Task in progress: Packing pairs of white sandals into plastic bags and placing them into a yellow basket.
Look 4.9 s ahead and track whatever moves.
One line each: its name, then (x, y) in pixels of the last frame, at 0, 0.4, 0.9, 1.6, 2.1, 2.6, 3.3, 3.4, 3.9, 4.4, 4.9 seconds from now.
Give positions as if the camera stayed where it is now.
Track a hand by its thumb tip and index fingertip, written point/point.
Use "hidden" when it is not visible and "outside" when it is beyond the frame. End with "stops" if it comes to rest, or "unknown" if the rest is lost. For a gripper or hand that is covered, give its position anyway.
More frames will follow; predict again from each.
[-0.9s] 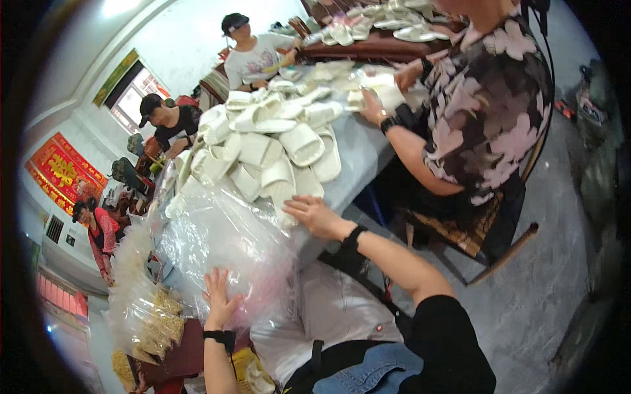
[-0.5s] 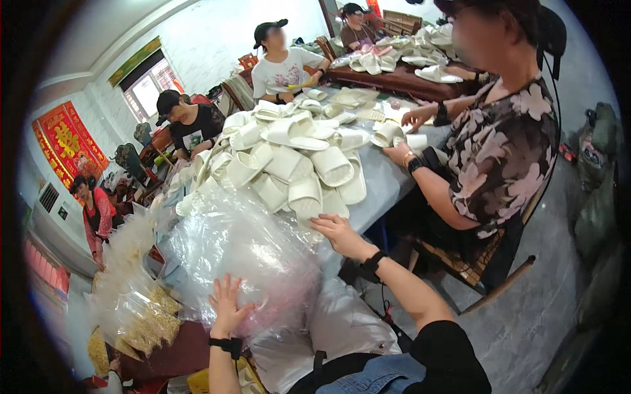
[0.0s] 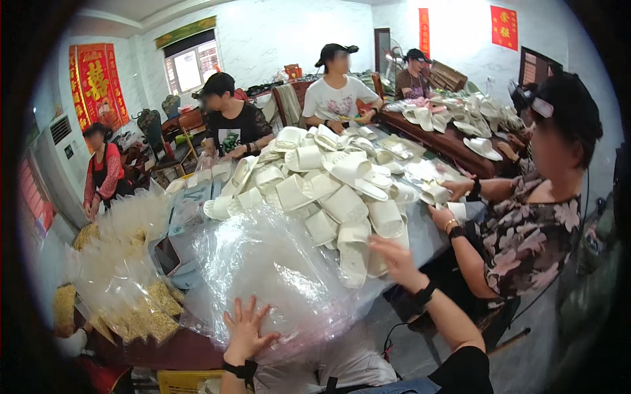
pair of white sandals: (352, 171) (354, 174) (374, 167) (324, 360) (298, 295) (264, 261) (263, 279) (263, 279) (263, 279) (263, 279) (264, 273)
clear plastic bag: (268, 276) (268, 276) (268, 276) (268, 275) (271, 279) (263, 278) (274, 281) (275, 282) (275, 290) stops
left hand: (283, 336)/(267, 306) (285, 341)/(271, 313) (275, 331)/(270, 310) (275, 311)/(270, 285) (301, 323)/(295, 295) (305, 326)/(297, 301) (285, 332)/(278, 304) (285, 335)/(280, 308) (261, 350)/(271, 329) (264, 353)/(265, 339) (248, 337)/(247, 335)
right hand: (385, 253)/(370, 243) (373, 188)/(362, 182) (375, 172)/(371, 173) (372, 354)/(350, 352) (309, 297)/(303, 290) (275, 265)/(272, 255) (332, 326)/(312, 316) (340, 319)/(323, 312) (355, 285)/(319, 289) (347, 309)/(324, 297) (323, 282)/(326, 282)

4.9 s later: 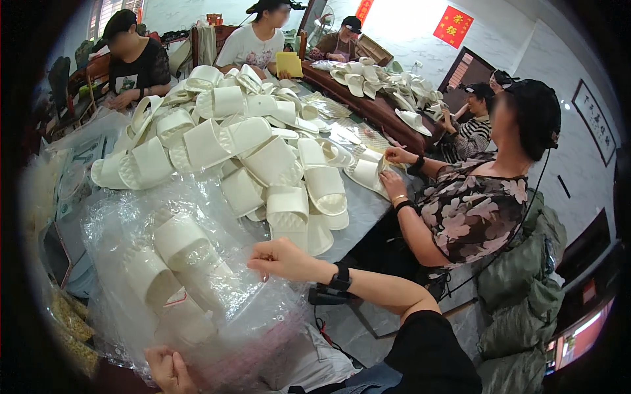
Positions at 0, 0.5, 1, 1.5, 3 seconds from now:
pair of white sandals: (175, 268) (179, 276) (178, 267) (163, 271) hidden
clear plastic bag: (187, 281) (185, 283) (177, 266) (162, 268) hidden
left hand: (179, 357)/(177, 353) (174, 347)/(158, 329) (219, 322)/(199, 282) (188, 293)/(151, 261) unknown
right hand: (251, 267)/(254, 266) (234, 264)/(242, 250) (225, 250)/(236, 247) (148, 248)/(138, 223) (213, 284)/(194, 265)

